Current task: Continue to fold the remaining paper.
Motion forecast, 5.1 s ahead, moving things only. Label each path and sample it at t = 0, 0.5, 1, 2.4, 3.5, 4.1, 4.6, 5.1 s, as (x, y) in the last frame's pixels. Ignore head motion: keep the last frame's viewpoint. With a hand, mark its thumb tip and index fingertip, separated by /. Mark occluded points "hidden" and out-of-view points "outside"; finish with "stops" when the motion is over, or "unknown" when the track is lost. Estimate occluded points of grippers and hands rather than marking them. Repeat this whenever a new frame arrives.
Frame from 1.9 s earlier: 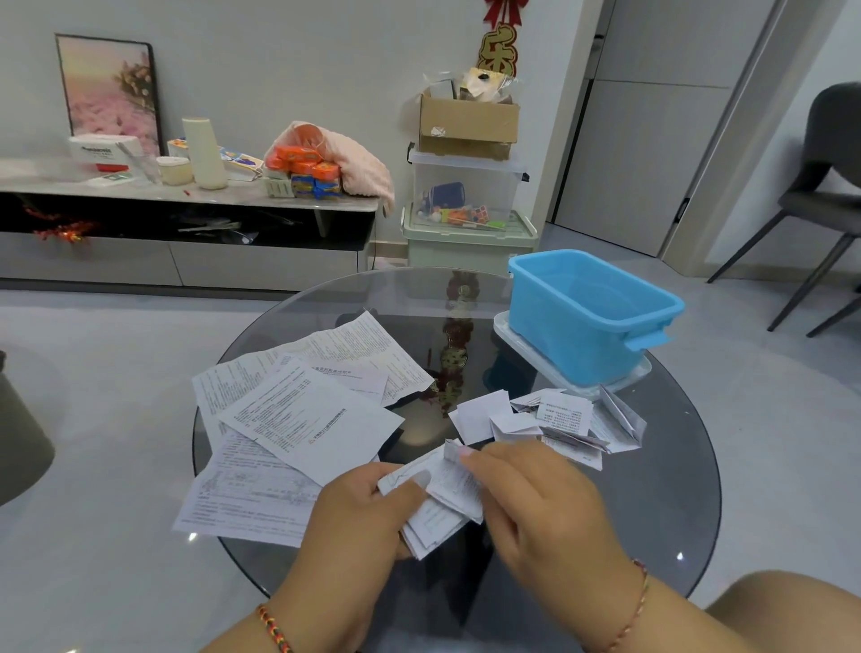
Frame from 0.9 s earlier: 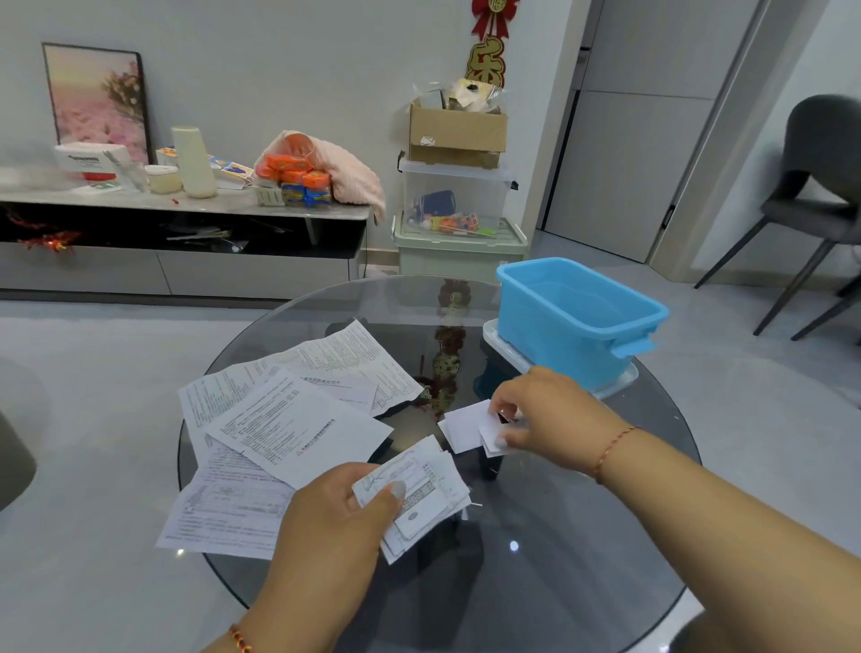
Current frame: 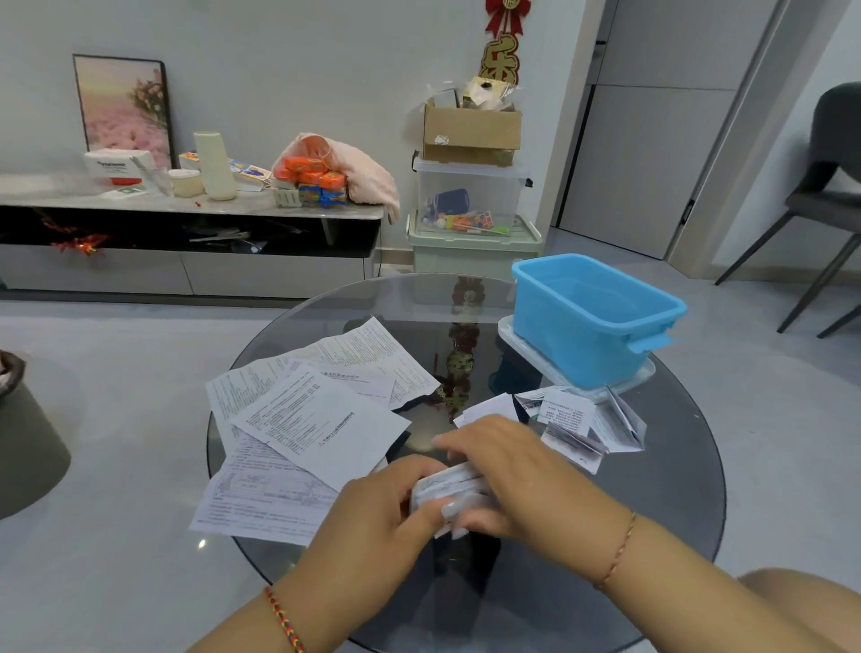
stack of folded white papers: (451, 495) (461, 495) (436, 473) (456, 477) (459, 492) (457, 493) stops
plain folded white paper square: (486, 413) (485, 422) (497, 378) hidden hidden hidden hidden hidden
folded white paper with black print: (569, 424) (569, 424) (569, 424) (569, 424) (563, 432) (552, 449) stops
left hand: (457, 497)/(464, 485) (453, 498)/(447, 492) (420, 469)/(420, 448) (461, 488)/(458, 464) (447, 498)/(449, 477) (447, 498)/(447, 477) (449, 498)/(446, 476) (444, 493)/(440, 470)
right hand: (442, 529)/(431, 441) (487, 417)/(464, 372) (498, 383)/(507, 385) (464, 495)/(464, 484) (542, 447)/(553, 419) (534, 465)/(552, 447) (529, 458)/(559, 437) (543, 463)/(565, 450)

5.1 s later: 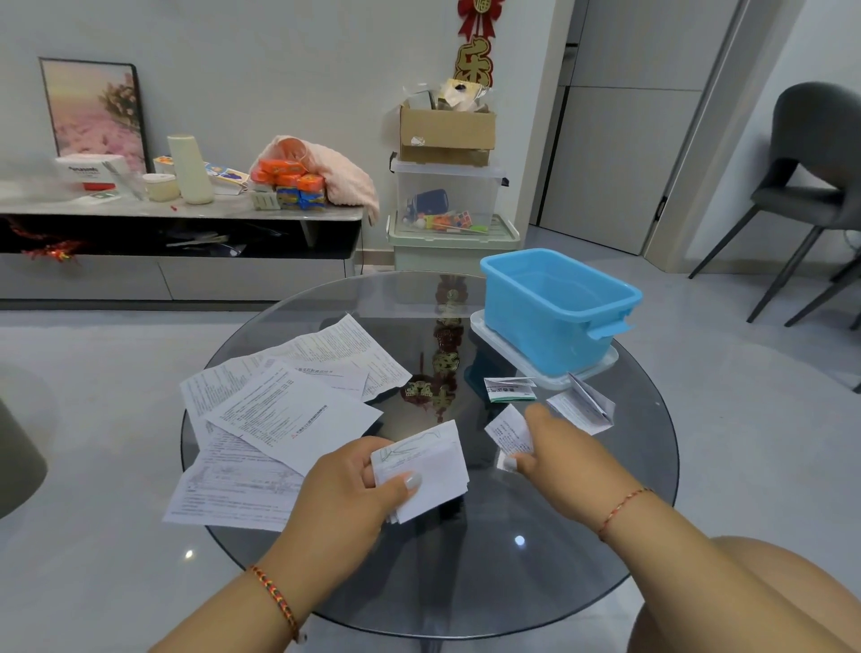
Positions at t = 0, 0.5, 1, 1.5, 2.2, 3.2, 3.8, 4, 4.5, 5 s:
stack of folded white papers: (421, 471) (415, 463) (433, 459) (432, 457) (430, 452) (430, 457) (427, 459) stops
folded white paper with black print: (510, 434) (487, 448) (456, 468) hidden hidden hidden hidden hidden hidden hidden
folded paper with green stripe: (510, 389) (510, 389) (510, 389) (510, 389) (510, 389) (510, 389) (495, 388) (491, 389) (479, 471) (452, 495)
left hand: (411, 477)/(408, 455) (408, 469)/(412, 450) (426, 464)/(433, 440) (430, 471)/(418, 396) (427, 471)/(405, 397) (436, 479)/(411, 400) (429, 467)/(415, 419) (430, 465)/(415, 417) (424, 468)/(419, 415) (459, 490)/(427, 411)
right hand: (507, 446)/(527, 433) (478, 450)/(467, 452) (442, 477)/(447, 419) (436, 476)/(459, 389) (439, 520)/(465, 510) (438, 553)/(454, 454) (501, 383)/(504, 380) (506, 384)/(500, 382) (477, 455)/(474, 468) (437, 473)/(448, 475)

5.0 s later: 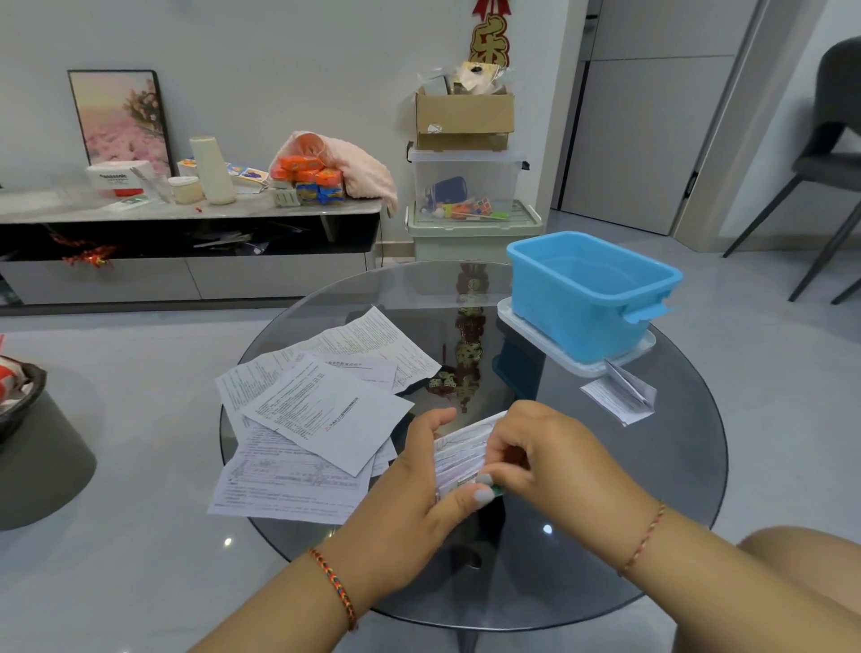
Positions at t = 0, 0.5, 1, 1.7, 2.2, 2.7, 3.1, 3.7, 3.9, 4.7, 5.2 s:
stack of folded white papers: (467, 455) (472, 454) (468, 452) (468, 451) (471, 465) (468, 465) (478, 465) (486, 460) (490, 459) (497, 468) (561, 369)
folded paper with green stripe: (491, 486) (466, 478) hidden hidden hidden hidden hidden hidden hidden hidden hidden
loosely folded white leaflet: (620, 393) (617, 389) (550, 474) (491, 501) (476, 484) hidden hidden hidden hidden hidden hidden
left hand: (498, 481)/(461, 401) (472, 470)/(459, 413) (461, 467)/(456, 407) (469, 460)/(463, 405) (452, 468)/(469, 425) (460, 428)/(448, 399) (476, 455)/(470, 423) (457, 477)/(457, 388) (452, 481)/(461, 392) (493, 472)/(508, 437) (565, 367)/(556, 348)
right hand: (473, 464)/(485, 466) (607, 380)/(644, 379) (551, 432)/(539, 439) (486, 457)/(494, 456) (477, 480)/(458, 387) (448, 488)/(465, 457) (462, 499)/(467, 440) (478, 487)/(481, 407) (497, 486)/(513, 396) (493, 472)/(498, 463) (560, 367)/(567, 370)

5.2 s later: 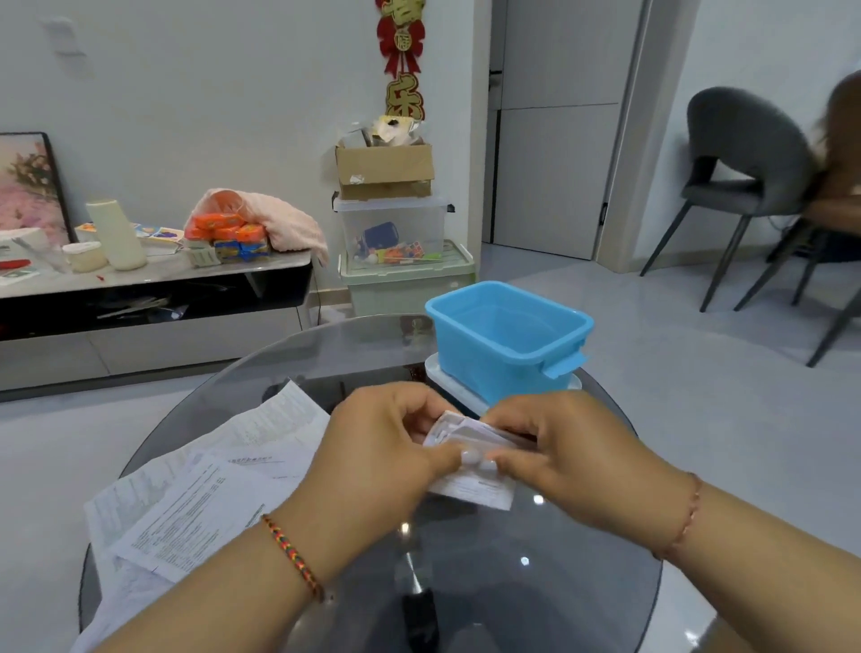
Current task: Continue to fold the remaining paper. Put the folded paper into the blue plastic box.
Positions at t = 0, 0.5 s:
stack of folded white papers: (474, 459) (541, 283)
left hand: (478, 455)/(464, 437) (471, 311)/(469, 337)
right hand: (472, 455)/(480, 459) (540, 280)/(540, 287)

